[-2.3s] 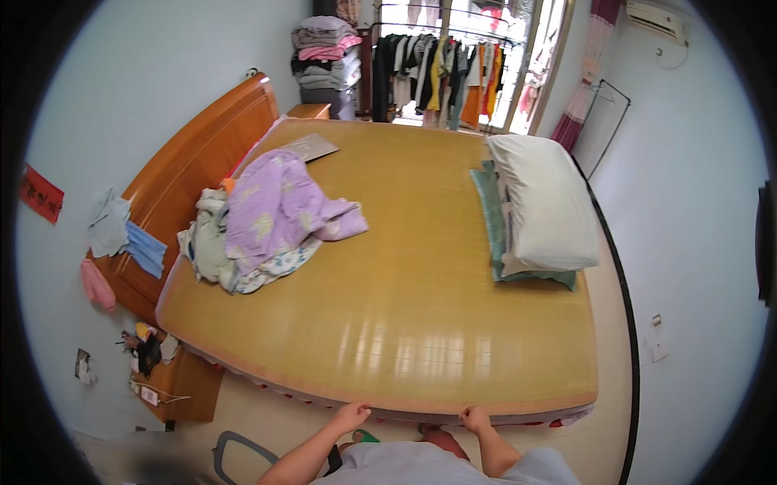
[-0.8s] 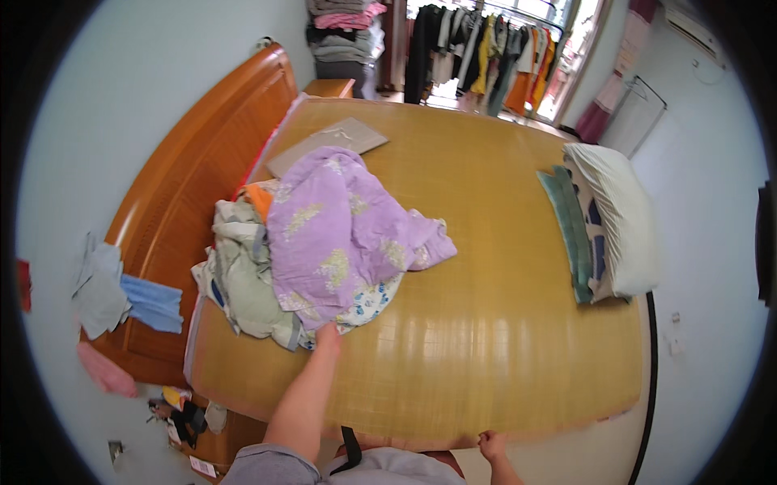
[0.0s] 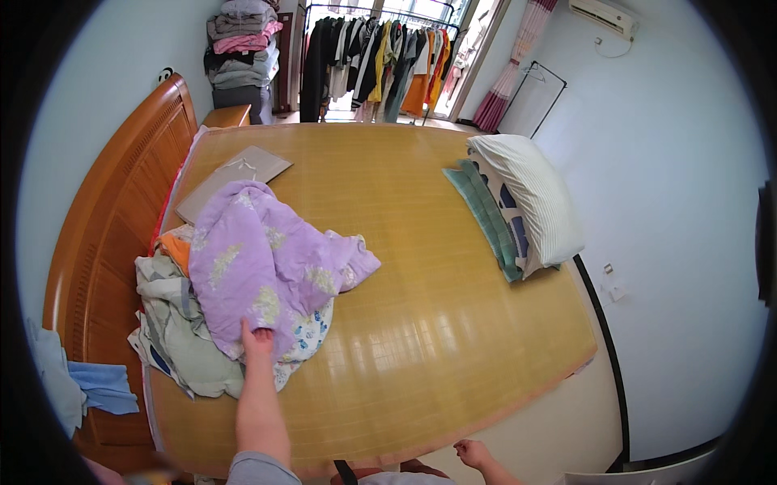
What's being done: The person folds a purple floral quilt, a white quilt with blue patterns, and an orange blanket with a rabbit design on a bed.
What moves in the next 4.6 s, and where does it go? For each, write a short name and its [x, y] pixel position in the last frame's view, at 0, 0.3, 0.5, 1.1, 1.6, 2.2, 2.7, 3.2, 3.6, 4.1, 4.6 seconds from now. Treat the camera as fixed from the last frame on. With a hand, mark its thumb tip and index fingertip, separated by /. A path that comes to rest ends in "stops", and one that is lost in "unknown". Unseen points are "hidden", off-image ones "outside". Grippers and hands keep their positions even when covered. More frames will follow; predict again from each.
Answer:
purple floral quilt: [265, 261] [277, 261] [278, 270] [323, 331] [446, 330] [400, 324] [392, 333] [411, 324] [463, 331] [439, 367] [373, 371]
left hand: [242, 318]/[251, 317] [248, 295]/[247, 288] [304, 344]/[293, 328] [376, 457]/[376, 463] [352, 404]/[354, 404] [372, 429]/[372, 430] [382, 434]/[380, 434] [377, 414]/[377, 414] [350, 382]/[367, 389] [269, 358]/[279, 352] [272, 439]/[278, 431]
right hand: [458, 448]/[456, 447] [469, 457]/[468, 456] [443, 439]/[442, 439] [403, 425]/[400, 414] [587, 350]/[589, 325] [485, 393]/[486, 397] [488, 369]/[475, 379] [529, 349]/[526, 348] [641, 360]/[644, 348] [665, 399]/[663, 389] [539, 376]/[523, 374]

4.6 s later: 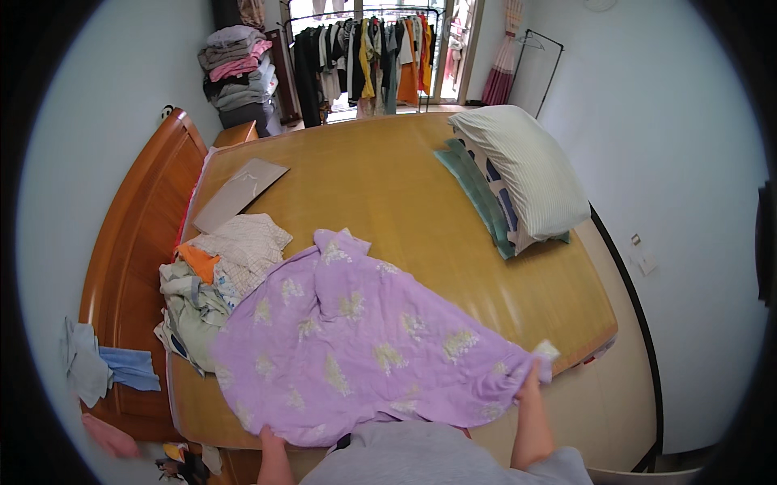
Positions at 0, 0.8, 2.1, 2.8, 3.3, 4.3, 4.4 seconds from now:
purple floral quilt: [358, 352] [338, 219] [372, 312] [372, 316] [372, 319] [362, 326] [369, 324]
left hand: [264, 413]/[272, 408] [143, 219]/[150, 194] [376, 405]/[376, 396] [371, 431]/[388, 422] [386, 403]/[375, 374] [341, 427]/[344, 432] [342, 432]/[348, 437]
right hand: [531, 359]/[515, 356] [571, 214]/[582, 174] [411, 354]/[413, 356] [437, 347]/[417, 348] [396, 380]/[397, 367] [418, 309]/[421, 288] [395, 302]/[398, 298]

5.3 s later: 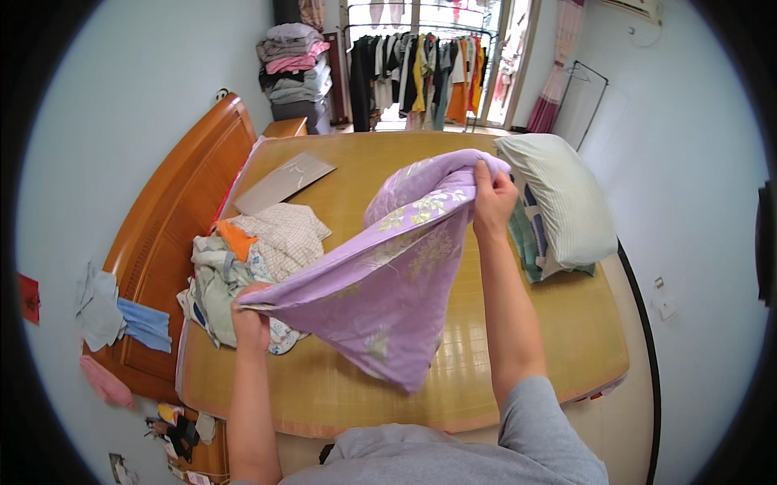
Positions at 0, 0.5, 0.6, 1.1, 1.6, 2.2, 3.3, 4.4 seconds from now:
purple floral quilt: [395, 267] [415, 305] [414, 307] [429, 309] [434, 315] [410, 338] [449, 352] [417, 312]
left hand: [259, 292]/[261, 291] [261, 324]/[252, 307] [323, 346]/[318, 320] [399, 348]/[403, 336] [375, 333]/[385, 326] [313, 374]/[320, 371] [352, 346]/[350, 339] [339, 389]/[334, 375]
right hand: [480, 163]/[473, 173] [433, 333]/[434, 344] [423, 340]/[425, 352] [419, 361]/[428, 340] [469, 347]/[473, 339] [467, 355]/[462, 358] [543, 326]/[539, 331] [446, 421]/[447, 423]

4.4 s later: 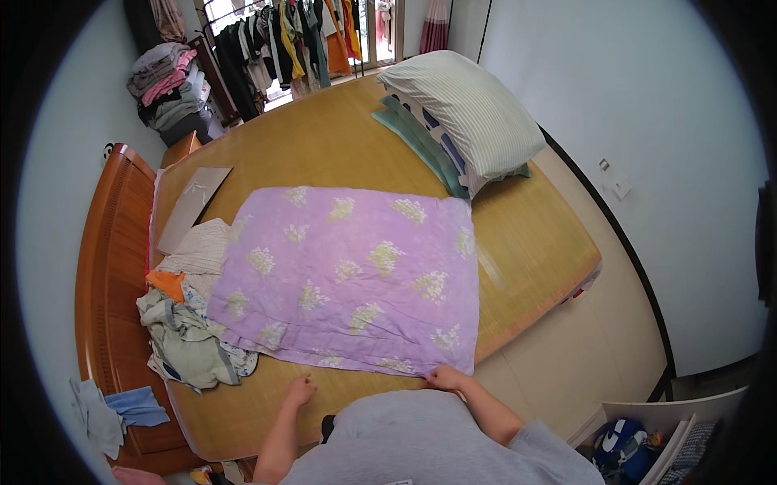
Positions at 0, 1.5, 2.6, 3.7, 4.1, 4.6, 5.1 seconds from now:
purple floral quilt: [354, 279] [358, 284] [373, 281] [368, 289] [361, 287] stops
left hand: [316, 385]/[307, 372] [376, 375]/[369, 369] [372, 386]/[367, 386] [288, 341]/[286, 341] [255, 322]/[258, 323] [236, 345]/[238, 345] [253, 353]/[252, 352]
right hand: [430, 376]/[433, 377] [458, 314]/[461, 314] [490, 319]/[490, 321] [494, 374]/[498, 378] [494, 362]/[497, 366] [507, 384]/[508, 384] [477, 372]/[486, 368]

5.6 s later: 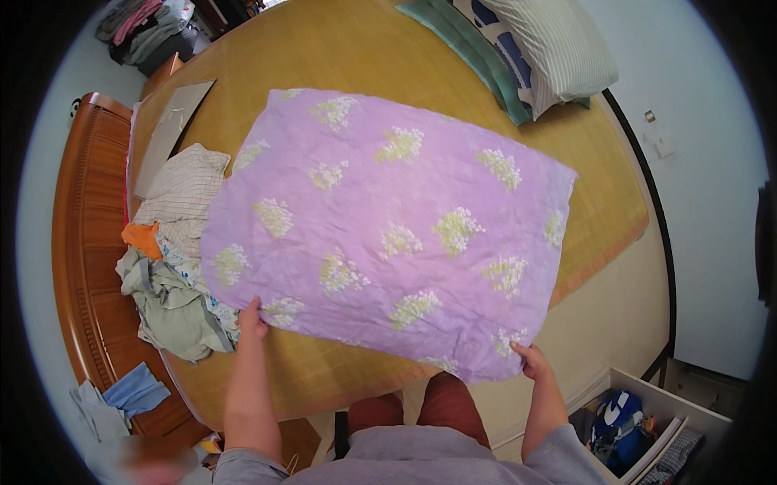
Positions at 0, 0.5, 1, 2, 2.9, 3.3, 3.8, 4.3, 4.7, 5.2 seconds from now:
purple floral quilt: [391, 228] [400, 235] [409, 263] [440, 219] [421, 215] [415, 206] [416, 214] [441, 215] stops
left hand: [253, 298]/[253, 295] [255, 296]/[260, 294] [240, 342]/[241, 334] [328, 244]/[309, 230] [249, 243]/[228, 238] [252, 237]/[246, 232] [243, 254]/[223, 244] [415, 236]/[403, 211] [499, 214]/[493, 189] [499, 286]/[491, 258]
right hand: [511, 346]/[511, 337] [582, 338]/[584, 331] [602, 342]/[603, 339] [589, 243]/[592, 238] [522, 225]/[533, 199] [520, 203]/[523, 194] [500, 199]/[505, 182] [506, 236]/[514, 216] [563, 280]/[559, 282] [562, 249]/[565, 248]

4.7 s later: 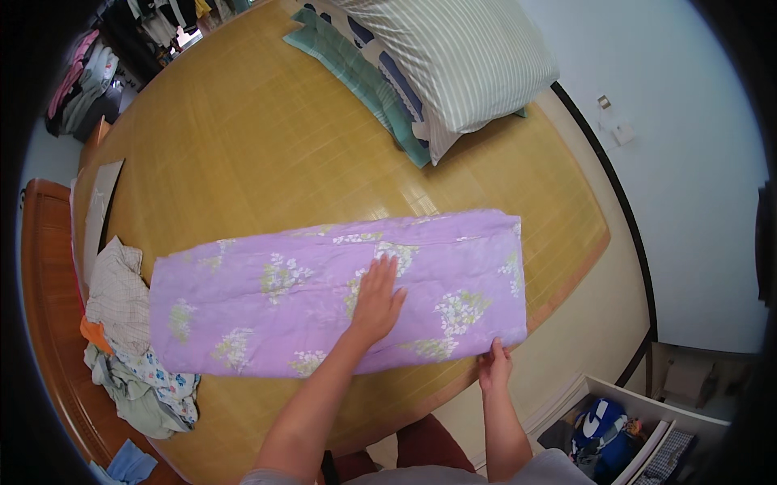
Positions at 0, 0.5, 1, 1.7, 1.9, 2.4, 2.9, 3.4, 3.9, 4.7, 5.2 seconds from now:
purple floral quilt: [340, 295] [340, 298] [276, 307] [258, 308] [261, 308] [264, 304] [251, 308] [233, 314] [253, 305] [308, 333] [274, 360]
left hand: [401, 292]/[392, 261] [415, 365]/[403, 335] [317, 374]/[324, 361] [302, 340]/[294, 311] [305, 336]/[302, 313] [288, 309]/[288, 298] [268, 309]/[262, 292] [272, 354]/[261, 338] [267, 331]/[244, 322] [327, 362]/[302, 348] [322, 405]/[322, 392]
right hand: [500, 339]/[497, 338] [486, 321]/[495, 312] [323, 380]/[300, 362] [319, 364]/[318, 331] [303, 305]/[331, 267] [323, 303]/[331, 270] [283, 321]/[288, 281] [293, 331]/[281, 295] [311, 308]/[311, 274] [421, 353]/[430, 325] [281, 428]/[287, 380]

